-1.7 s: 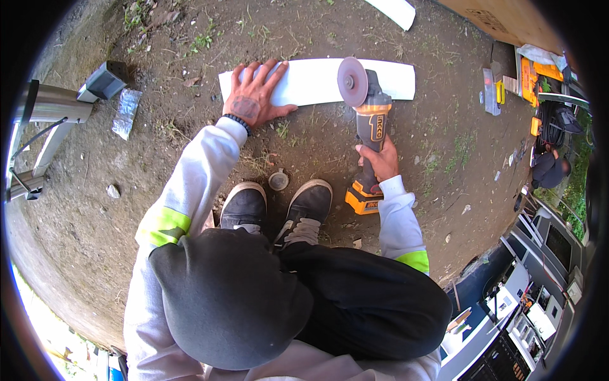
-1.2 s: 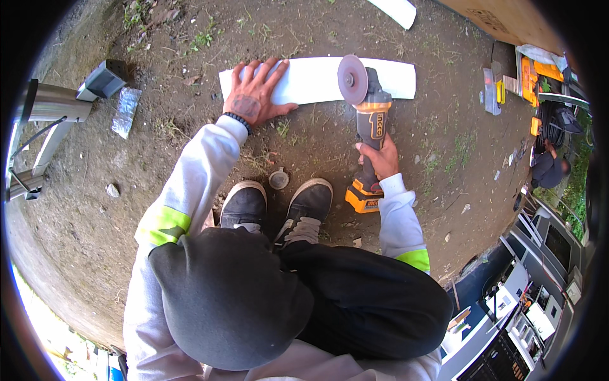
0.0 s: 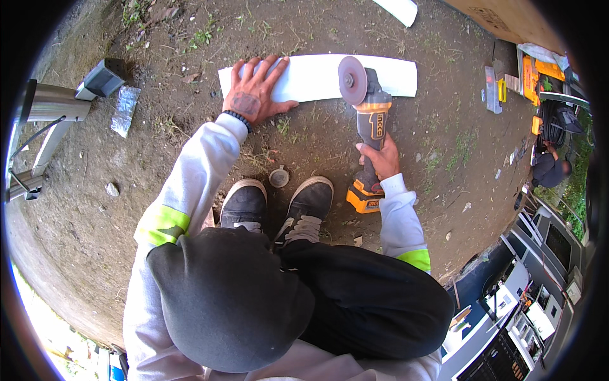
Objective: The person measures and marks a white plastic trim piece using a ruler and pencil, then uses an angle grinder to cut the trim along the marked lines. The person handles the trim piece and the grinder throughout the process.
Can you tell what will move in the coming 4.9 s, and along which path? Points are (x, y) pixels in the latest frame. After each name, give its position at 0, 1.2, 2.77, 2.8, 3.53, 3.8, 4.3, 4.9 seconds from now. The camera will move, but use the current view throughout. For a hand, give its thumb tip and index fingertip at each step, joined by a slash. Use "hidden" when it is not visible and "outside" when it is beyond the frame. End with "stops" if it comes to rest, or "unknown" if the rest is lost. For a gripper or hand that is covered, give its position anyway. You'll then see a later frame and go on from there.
orange and gray angle grinder: (372, 125) (372, 127) (375, 113) (375, 113) (374, 111) (374, 111) (374, 111) (378, 118)
right hand: (359, 145)/(366, 133) (359, 148)/(367, 135) (361, 135)/(369, 123) (361, 135)/(369, 123) (361, 132)/(369, 121) (360, 133)/(368, 120) (360, 132)/(368, 120) (364, 139)/(372, 126)

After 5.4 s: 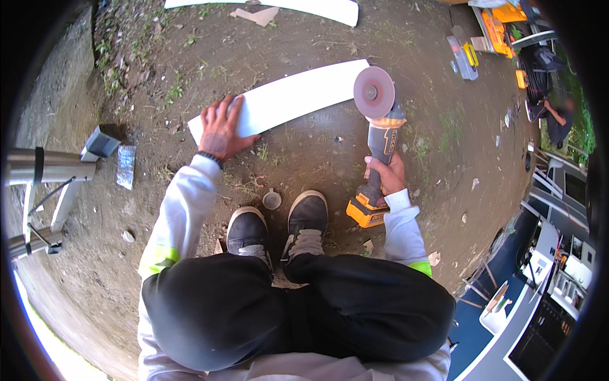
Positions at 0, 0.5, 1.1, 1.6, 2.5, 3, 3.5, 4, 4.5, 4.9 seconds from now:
orange and gray angle grinder: (383, 141) (373, 131) (365, 116) stops
white plastic trim piece: (278, 101) (269, 106) (263, 108) stops
left hand: (252, 138)/(240, 95) (236, 142)/(218, 97) (243, 143)/(223, 99) (236, 147)/(224, 99) (239, 147)/(225, 100) unknown
right hand: (367, 160)/(373, 150) (362, 147)/(367, 140) (356, 135)/(360, 126) stops

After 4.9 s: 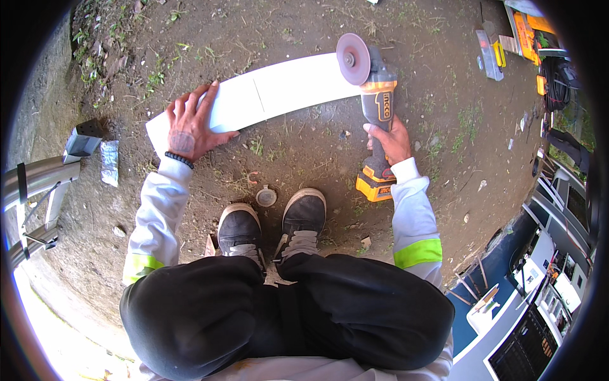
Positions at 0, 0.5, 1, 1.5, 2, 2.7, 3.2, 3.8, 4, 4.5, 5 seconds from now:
orange and gray angle grinder: (378, 107) (379, 109) (378, 110) (378, 113) (378, 116) (379, 120) (379, 121) (379, 122) (380, 123) (391, 118) (381, 106)
right hand: (366, 127)/(372, 116) (367, 131)/(372, 118) (367, 133)/(372, 120) (366, 135)/(372, 122) (367, 138)/(373, 124) (368, 141)/(374, 128) (368, 143)/(373, 130) (368, 143)/(374, 130) (369, 144)/(374, 131) (377, 138)/(382, 129) (369, 129)/(374, 116)

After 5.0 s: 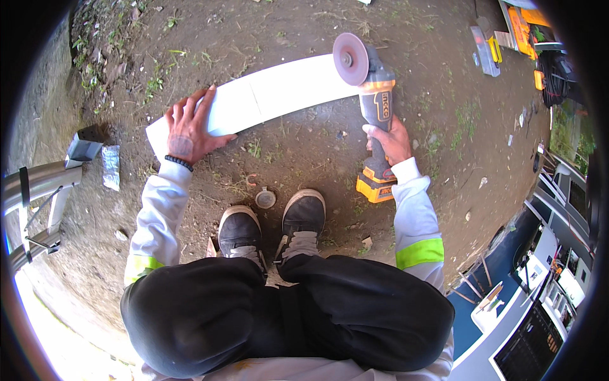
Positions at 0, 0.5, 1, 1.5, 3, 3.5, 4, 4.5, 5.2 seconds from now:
orange and gray angle grinder: (377, 106) (377, 107) (377, 108) (376, 108) (395, 125) (418, 155) (415, 146) (352, 67) (327, 40)
white plastic trim piece: (256, 98) (256, 98) (256, 98) (256, 98) (256, 96) (274, 77) (275, 74) stops
left hand: (230, 137)/(211, 87) (232, 138)/(212, 86) (232, 138)/(212, 87) (231, 137)/(212, 87) (233, 136)/(211, 86) (271, 123)/(225, 91) (251, 110)/(218, 89) (261, 71)/(237, 19) (262, 60)/(246, 26)
right hand: (366, 129)/(370, 115) (366, 129)/(371, 118) (366, 130)/(371, 119) (365, 131)/(370, 119) (380, 145)/(385, 134) (397, 169)/(398, 164) (395, 161)/(398, 154) (342, 90)/(347, 82) (318, 61)/(323, 54)

